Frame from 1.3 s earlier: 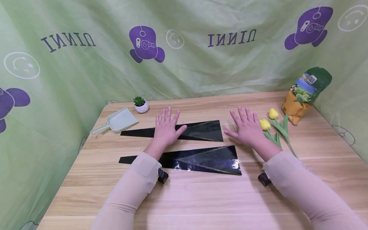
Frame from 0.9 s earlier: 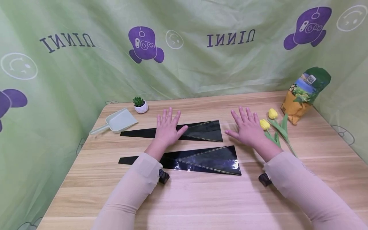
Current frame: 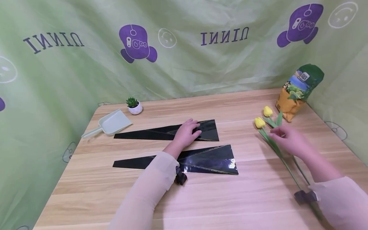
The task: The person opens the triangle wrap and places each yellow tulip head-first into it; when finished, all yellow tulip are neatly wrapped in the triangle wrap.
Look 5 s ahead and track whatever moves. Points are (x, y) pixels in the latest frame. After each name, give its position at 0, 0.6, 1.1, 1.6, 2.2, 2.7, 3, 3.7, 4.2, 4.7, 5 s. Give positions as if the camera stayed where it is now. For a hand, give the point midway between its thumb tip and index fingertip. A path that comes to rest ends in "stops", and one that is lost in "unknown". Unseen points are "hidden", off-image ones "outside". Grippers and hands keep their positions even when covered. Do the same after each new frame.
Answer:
yellow tulip with green stem: (277, 151) (277, 151) (271, 150) (266, 130) (257, 116) (261, 112) (267, 109) (269, 110) (264, 112) (241, 118) (230, 120)
right hand: (271, 134) (281, 156) (277, 157) (269, 136) (260, 120) (262, 111) (267, 107) (270, 107) (264, 109) (241, 115) (230, 117)

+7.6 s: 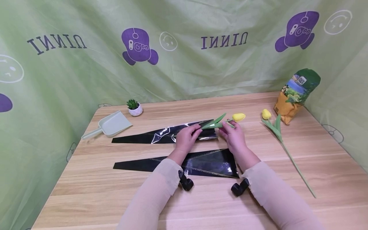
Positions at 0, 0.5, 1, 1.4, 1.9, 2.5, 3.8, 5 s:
yellow tulip with green stem: (205, 127) (206, 127) (206, 127) (203, 129) (191, 133) (185, 134) (176, 135) (176, 135)
left hand: (202, 128) (202, 128) (202, 128) (203, 129) (203, 129) (203, 129) (203, 130) (215, 143)
right hand: (225, 121) (234, 118) (239, 118) (238, 119) (225, 126) (219, 129) (215, 130) (268, 136)

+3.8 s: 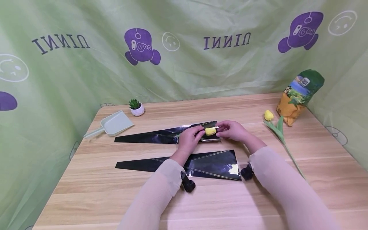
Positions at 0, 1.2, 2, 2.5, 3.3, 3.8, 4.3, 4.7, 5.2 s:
yellow tulip with green stem: (282, 138) (282, 138) (282, 138) (282, 138) (282, 138) (282, 139) (280, 133) (285, 121) (292, 116)
left hand: (205, 130) (216, 143) (224, 161) (224, 162) (221, 156) stops
right hand: (217, 131) (270, 138) (289, 140) (289, 142) (286, 146) (286, 145) (283, 140) (280, 129) (284, 123)

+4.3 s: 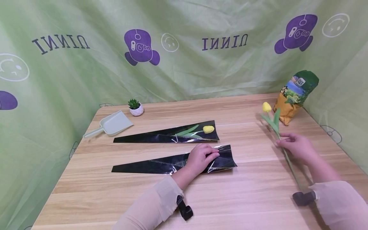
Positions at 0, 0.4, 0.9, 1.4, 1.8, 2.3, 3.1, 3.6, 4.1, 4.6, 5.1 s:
yellow tulip with green stem: (277, 132) (281, 120) (288, 115) (280, 124) (262, 137) (250, 143) (247, 142) (241, 144) (233, 146) stops
right hand: (279, 138) (277, 127) (281, 122) (269, 128) (252, 138) (240, 143) (249, 139) (241, 143) (234, 144) (247, 142) (248, 142)

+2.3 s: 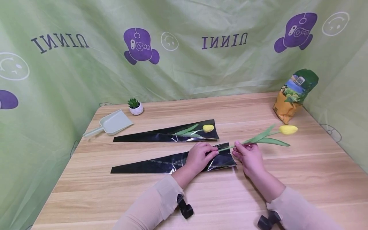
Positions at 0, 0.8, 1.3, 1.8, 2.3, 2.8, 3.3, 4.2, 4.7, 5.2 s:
yellow tulip with green stem: (250, 142) (247, 140) (240, 143) (232, 145) (233, 146) (232, 147) (220, 150) (220, 151) (217, 153) (202, 157)
right hand: (239, 142) (248, 138) (241, 142) (234, 143) (247, 140) (247, 141) (236, 144) (253, 142) (251, 149) (236, 153)

